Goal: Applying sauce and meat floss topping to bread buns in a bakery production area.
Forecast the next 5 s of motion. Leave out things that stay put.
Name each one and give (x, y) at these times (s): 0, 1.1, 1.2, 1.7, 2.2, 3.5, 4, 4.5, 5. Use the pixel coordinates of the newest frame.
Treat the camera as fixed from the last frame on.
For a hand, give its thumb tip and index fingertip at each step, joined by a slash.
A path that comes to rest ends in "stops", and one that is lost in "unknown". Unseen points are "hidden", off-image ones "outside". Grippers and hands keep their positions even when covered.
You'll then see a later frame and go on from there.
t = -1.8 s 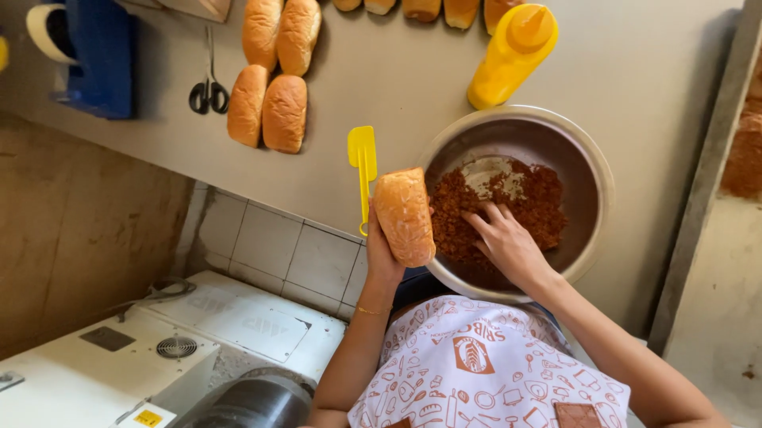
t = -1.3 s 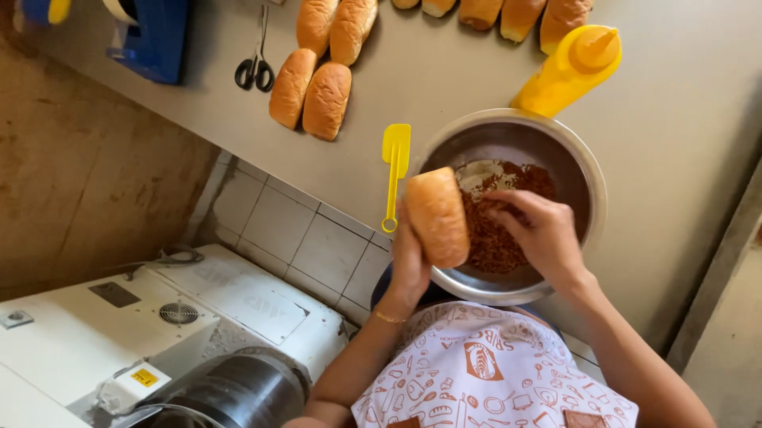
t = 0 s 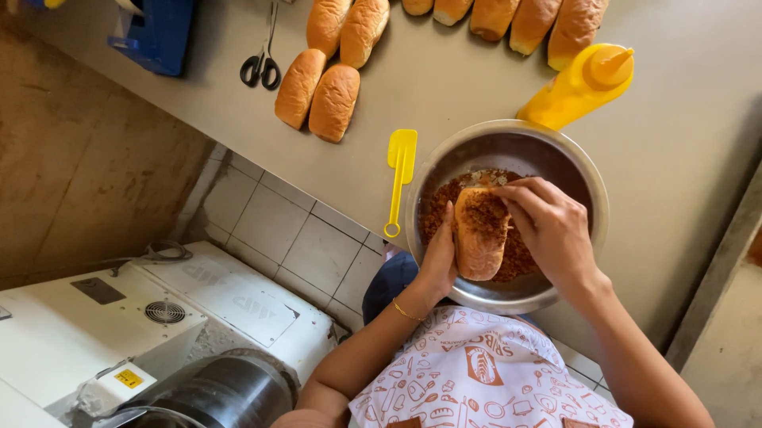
oblong golden bread bun: (480, 233) (479, 232) (480, 234) (477, 228) (480, 237) (473, 219) (480, 219) stops
left hand: (453, 202)/(476, 206) (449, 204)/(473, 204) (453, 203)/(476, 203) (444, 203)/(468, 199) (457, 203)/(477, 203) (442, 190)/(469, 189) (455, 192)/(477, 193) stops
right hand: (506, 203)/(496, 197) (493, 216)/(486, 214) (491, 208)/(487, 200) (489, 217)/(480, 213) (467, 205)/(479, 155) (516, 247)/(509, 230) (501, 230)/(477, 212) (479, 231)/(484, 199) (504, 220)/(489, 215)

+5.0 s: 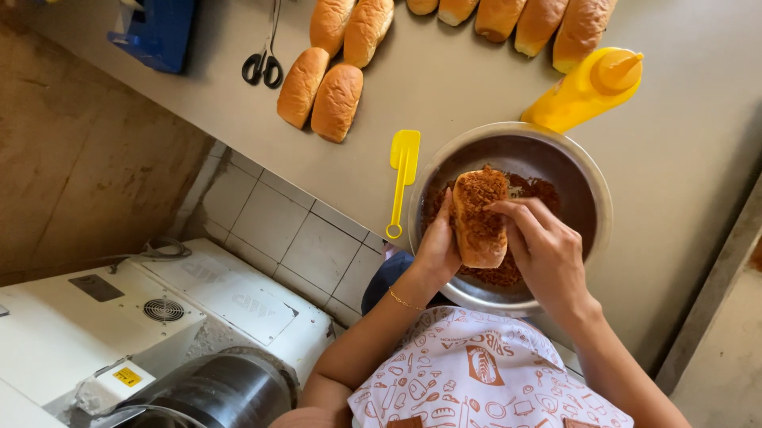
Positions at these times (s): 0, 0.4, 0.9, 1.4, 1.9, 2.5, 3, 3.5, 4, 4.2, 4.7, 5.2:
oblong golden bread bun: (481, 219) (478, 211) (486, 224) (485, 228) (483, 233) (471, 220) (469, 214) (472, 208) (474, 205) stops
left hand: (450, 188)/(476, 189) (446, 185)/(473, 183) (453, 195)/(477, 197) (456, 203)/(466, 194) (464, 195)/(487, 196) (449, 183)/(482, 190) (445, 185)/(471, 187) (455, 177)/(482, 180) (454, 176)/(481, 179) (451, 179)/(478, 181) stops
right hand: (506, 218)/(492, 212) (491, 235)/(485, 229) (481, 216)/(518, 170) (477, 201)/(490, 163) (479, 193)/(485, 155) (509, 234)/(514, 202) (522, 252)/(518, 236) (504, 232)/(493, 215) (495, 235)/(493, 222) (482, 234)/(480, 215) (512, 216)/(504, 211) (504, 214)/(497, 201)

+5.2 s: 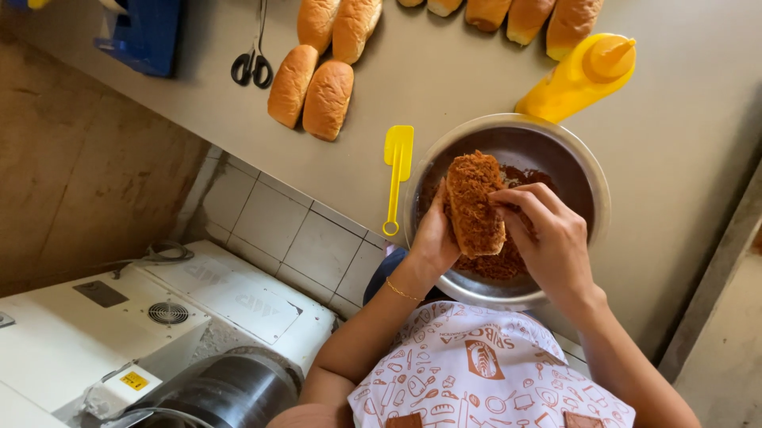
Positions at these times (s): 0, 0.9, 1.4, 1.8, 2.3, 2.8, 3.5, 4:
right hand: (500, 211)/(492, 198) (505, 195)/(495, 204) (507, 195)/(493, 199) (508, 193)/(494, 196) (495, 196)/(489, 192) stops

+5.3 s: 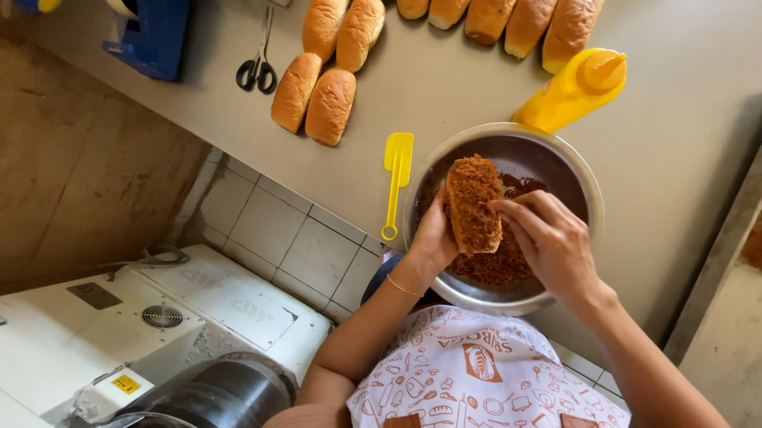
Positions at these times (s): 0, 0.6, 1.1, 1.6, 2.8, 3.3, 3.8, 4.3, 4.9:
left hand: (443, 179)/(470, 183) (439, 177)/(470, 181) (437, 181)/(467, 184) (435, 180)/(464, 181) (442, 178)/(470, 183) (435, 175)/(466, 181) (433, 175)/(469, 182) stops
right hand: (507, 215)/(496, 207) (519, 218)/(521, 218) (478, 236)/(462, 230) (494, 242)/(484, 226) (463, 220)/(493, 155) (450, 256)/(486, 188) (472, 237)/(515, 172) (477, 237)/(513, 173) (460, 239)/(502, 172)

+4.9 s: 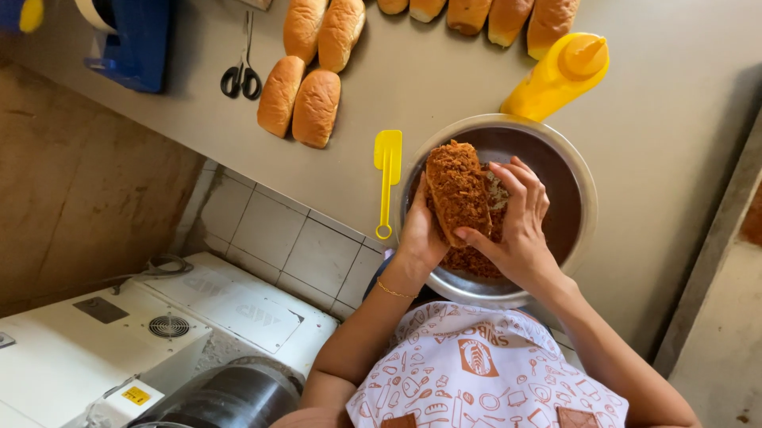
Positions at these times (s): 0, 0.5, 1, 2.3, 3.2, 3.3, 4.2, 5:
oblong golden bread bun: (458, 194) (463, 200) (473, 209) (480, 229) (475, 224) (475, 224) (476, 233) (480, 241)
left hand: (420, 167)/(455, 170) (427, 171)/(462, 174) (440, 178)/(466, 180) (459, 194)/(476, 189) (452, 188)/(475, 185) (452, 187)/(476, 186) (458, 193)/(480, 193) (467, 195)/(484, 202)
right hand: (454, 233)/(493, 162) (463, 220)/(511, 154) (454, 212)/(501, 147) (503, 178)/(504, 135) (508, 202)/(496, 199) (510, 199)/(502, 195) (500, 195)/(516, 145) (480, 202)/(468, 164)

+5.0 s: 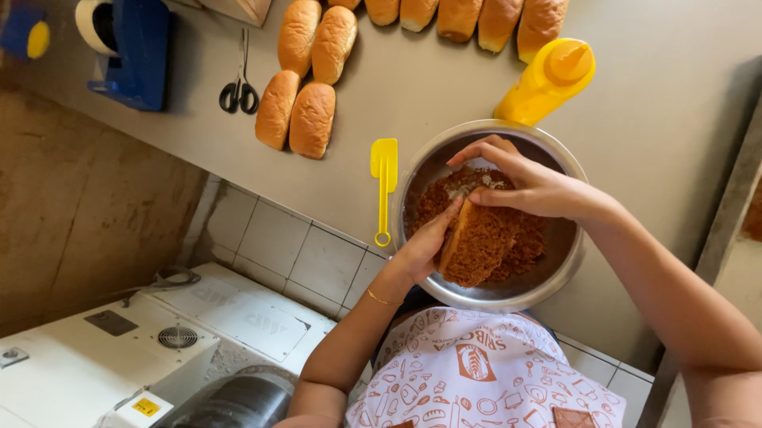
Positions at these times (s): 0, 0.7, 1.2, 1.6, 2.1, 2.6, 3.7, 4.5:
oblong golden bread bun: (476, 241) (475, 225) (473, 210) (472, 201) (475, 202) (474, 194) (472, 209) (511, 190)
left hand: (461, 196)/(479, 203) (446, 177)/(483, 185) (443, 167)/(482, 177) (444, 166)/(480, 172) (444, 169)/(476, 177) (444, 161)/(477, 167) (442, 179)/(472, 179) (456, 211)/(473, 157)
right hand: (469, 201)/(458, 166) (455, 216)/(446, 174) (453, 220)/(455, 148) (451, 256)/(468, 175) (477, 222)/(511, 142) (470, 244)/(512, 159) (499, 213)/(530, 151) (518, 241)/(595, 188)

